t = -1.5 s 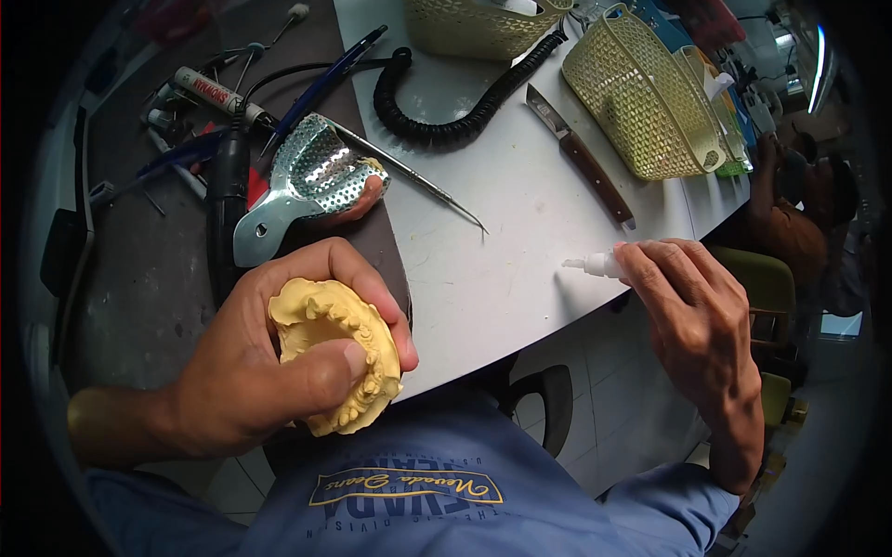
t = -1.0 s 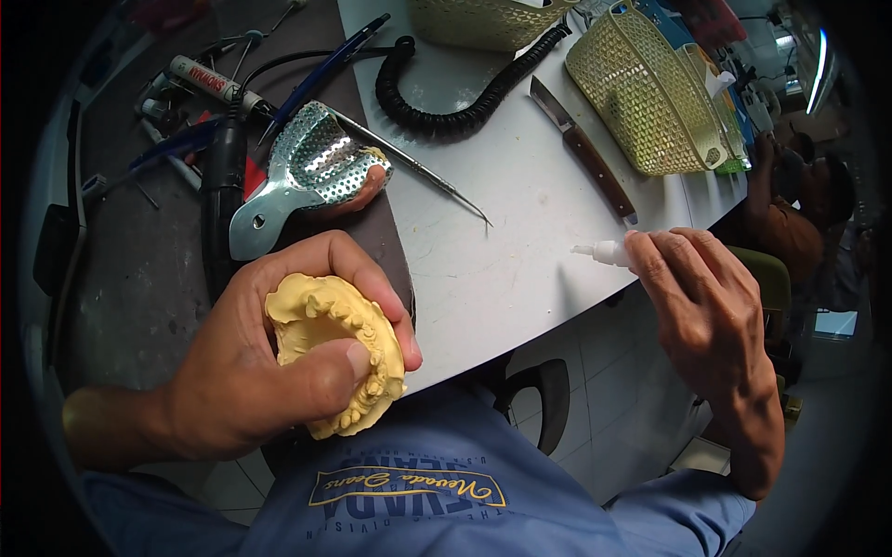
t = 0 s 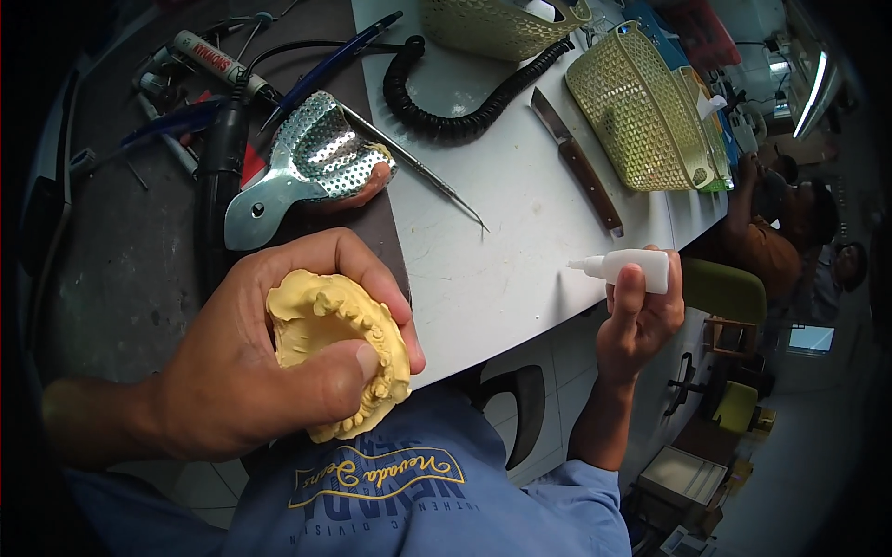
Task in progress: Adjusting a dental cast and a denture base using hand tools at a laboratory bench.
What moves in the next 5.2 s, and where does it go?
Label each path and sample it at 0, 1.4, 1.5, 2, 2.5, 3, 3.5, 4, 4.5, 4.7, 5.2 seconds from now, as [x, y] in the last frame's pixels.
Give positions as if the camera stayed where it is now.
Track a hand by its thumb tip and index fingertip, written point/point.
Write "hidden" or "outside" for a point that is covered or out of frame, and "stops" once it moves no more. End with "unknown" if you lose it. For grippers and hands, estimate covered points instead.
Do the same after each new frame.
yellow dental cast: [341, 352] [363, 332] [358, 326] [383, 338] [295, 321] [434, 349] [626, 367] [663, 331] [730, 228] [749, 208] [813, 194]
small white glue bottle: [627, 269] [401, 27] [364, 2] [341, 6] stops
left hand: [386, 352]/[392, 309] [405, 341]/[416, 302] [405, 334]/[416, 295] [429, 349]/[440, 318] [309, 306]/[327, 264] [432, 340]/[435, 235] [647, 364]/[620, 320] [677, 321]/[663, 292] [740, 224]/[715, 213] [758, 204]/[735, 196] [817, 181]/[797, 174]
right hand: [621, 261]/[618, 264] [407, 42]/[414, 1] [368, 18]/outside [709, 294]/[679, 293] [683, 220]/[673, 225] [756, 289]/[767, 286] unknown

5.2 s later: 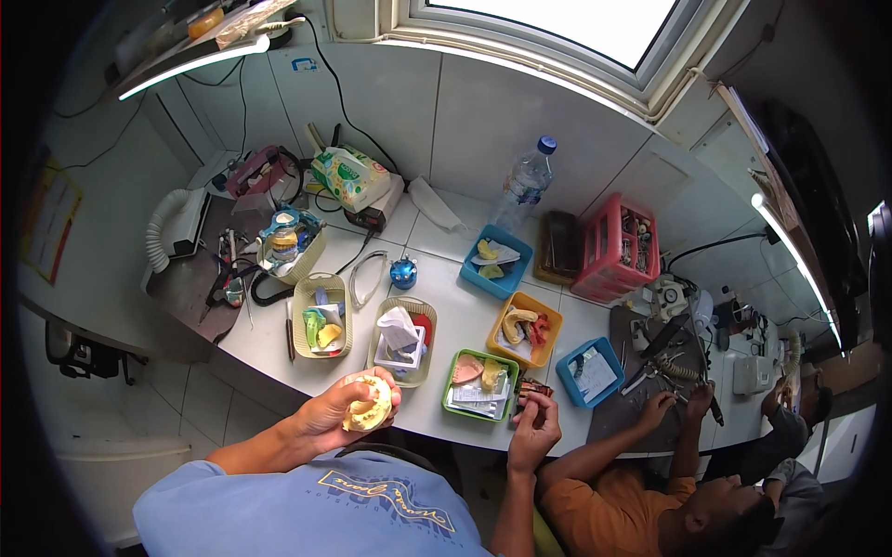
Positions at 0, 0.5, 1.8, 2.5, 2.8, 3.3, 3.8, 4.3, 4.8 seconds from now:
yellow dental cast: [367, 402] [373, 377] [528, 370] [544, 364] [536, 370] [459, 397] [335, 358] [312, 341] [340, 334]
small orange and white carton: hidden hidden hidden hidden [747, 293] [727, 316] [483, 334] [346, 337] [366, 319]
left hand: [372, 392]/[388, 388] [374, 365]/[390, 358] [534, 360]/[529, 352] [549, 356]/[542, 349] [542, 362]/[533, 359] [472, 383]/[484, 380] [336, 346]/[357, 339] [305, 325]/[327, 321] [340, 320]/[356, 313]
right hand: [534, 402]/[531, 396] [648, 366]/[643, 360] [729, 286]/[732, 289] [748, 281]/[750, 280] [760, 297]/[761, 294] [751, 313]/[748, 317] [536, 331]/[537, 316] [384, 328]/[388, 316] [400, 334]/[393, 324]

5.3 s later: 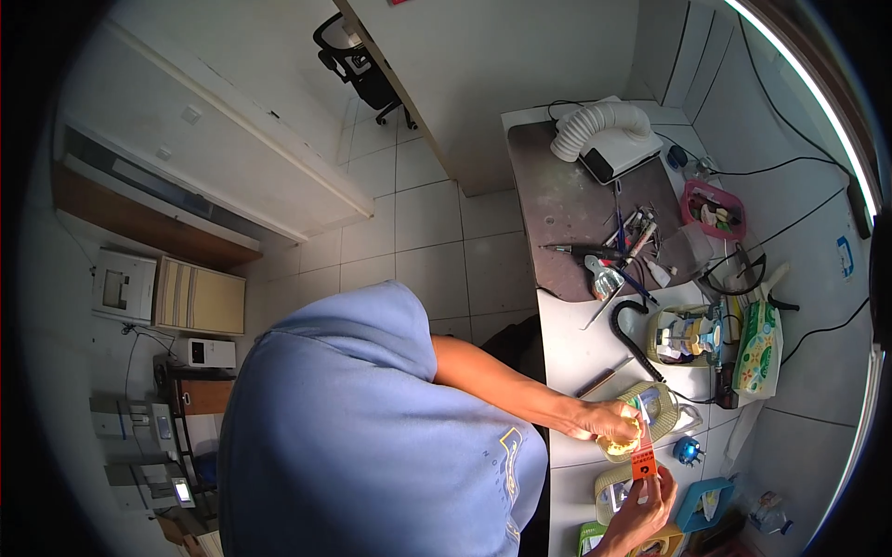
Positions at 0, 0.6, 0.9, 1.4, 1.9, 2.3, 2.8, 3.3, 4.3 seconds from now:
yellow dental cast: [623, 433] [660, 412] [666, 396] [577, 296] [567, 299] stops
small orange and white carton: [643, 455] [685, 437] [680, 422] [659, 415] stops
small white glue bottle: hidden [677, 519] [606, 533] [556, 400] [594, 354] [603, 339] [628, 331] [634, 330] [629, 325]
small white conical cap: hidden [693, 490] [624, 547] [626, 457] [618, 377] [608, 326] [649, 332] [650, 331] [597, 339]
left hand: [638, 440]/[642, 438] [681, 403]/[676, 409] [685, 390]/[685, 399] [589, 285]/[598, 289] [579, 296]/[588, 304] [576, 297]/[586, 301] [573, 297]/[583, 301] [574, 293]/[585, 302] [567, 300]/[580, 298]
right hand: [644, 482]/[649, 475] [660, 524]/[661, 520] [621, 553]/[627, 543] [579, 391]/[559, 396] [607, 359]/[588, 367] [606, 340]/[617, 336] [642, 343]/[654, 345] [647, 341]/[657, 344] [460, 401]/[479, 395]

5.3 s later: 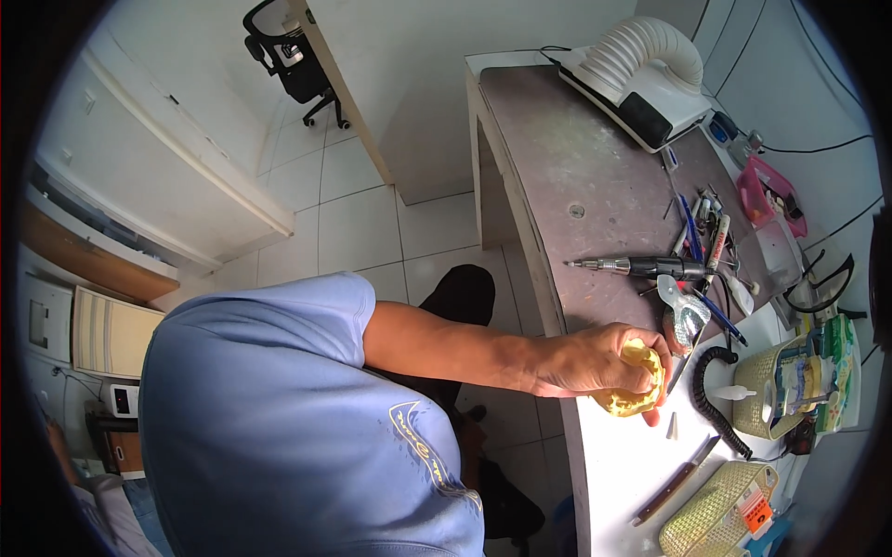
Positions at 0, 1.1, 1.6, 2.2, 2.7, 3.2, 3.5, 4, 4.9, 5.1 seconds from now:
yellow dental cast: [631, 379] [636, 402] [629, 382] [617, 353] [624, 352] [626, 353] [619, 352] [621, 365] [617, 368] [616, 371]
small white glue bottle: [730, 393] [730, 393] [737, 407] [640, 469] [638, 430] [668, 457] [733, 435] [731, 391] stops
left hand: [661, 384]/[666, 382] [655, 426]/[655, 419] [628, 410]/[632, 406] [621, 374]/[620, 378] [617, 369]/[616, 373] [617, 371]/[618, 374] [616, 375]/[622, 378] [621, 380]/[627, 381] [647, 379]/[639, 380] [648, 378]/[638, 380]
right hand: [455, 431]/[468, 430] [716, 443]/[736, 443] [732, 431]/[737, 434] [627, 495]/[651, 491] [631, 470]/[643, 467] [659, 487]/[674, 490] [723, 464]/[730, 475] [730, 419]/[735, 429] [650, 387]/[661, 390] [659, 405]/[669, 395]

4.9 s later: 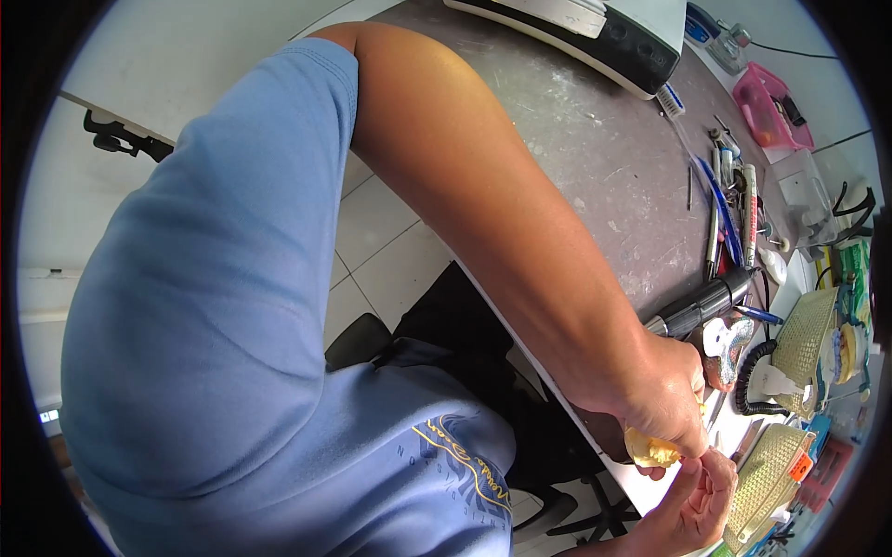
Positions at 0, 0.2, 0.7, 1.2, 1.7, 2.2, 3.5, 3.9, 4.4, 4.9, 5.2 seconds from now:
thin metal pin: hidden hidden hidden hidden hidden hidden hidden [671, 466] [690, 489] [695, 471] [694, 471]
left hand: [693, 462]/[681, 445] [693, 459]/[680, 444] [706, 449]/[685, 458] [696, 460]/[673, 453] [688, 461]/[679, 439] [689, 462]/[690, 433] [680, 475]/[677, 458] [685, 469]/[684, 453] unknown
right hand: [695, 453]/[706, 447] [704, 461]/[714, 443] [691, 444]/[702, 442] [687, 443]/[701, 443] [682, 446]/[701, 442] [732, 455]/[747, 436] [772, 479]/[778, 463] [685, 481]/[689, 479] [692, 509]/[700, 500] [708, 502]/[708, 478] [707, 499]/[705, 477]

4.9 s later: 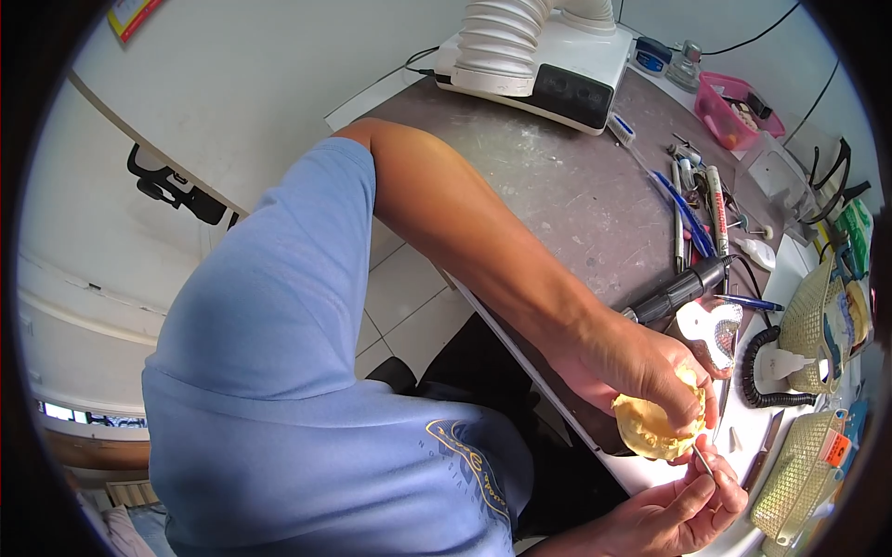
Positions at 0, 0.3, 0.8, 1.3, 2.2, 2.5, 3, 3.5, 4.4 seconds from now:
yellow dental cast: [659, 419] [657, 421] [657, 423] [654, 435] [662, 447] [662, 448] [663, 447] [669, 445] [668, 441]
thin metal pin: [702, 460] [700, 459] [706, 462] [699, 475] hidden hidden hidden hidden [719, 478]
left hand: [692, 434]/[698, 418] [674, 443]/[684, 427] [670, 452]/[679, 434] [687, 454]/[690, 437] [690, 470]/[691, 458] [687, 464]/[690, 451] [688, 461]/[691, 445] [694, 461]/[698, 447] [670, 458]/[680, 439]
right hand: [720, 487]/[720, 467] [718, 482]/[716, 465] [716, 481]/[717, 474] [728, 469]/[731, 470] [707, 469]/[718, 450] [699, 440]/[711, 444] [709, 466]/[719, 448] [703, 433]/[714, 439] [747, 460]/[755, 460]

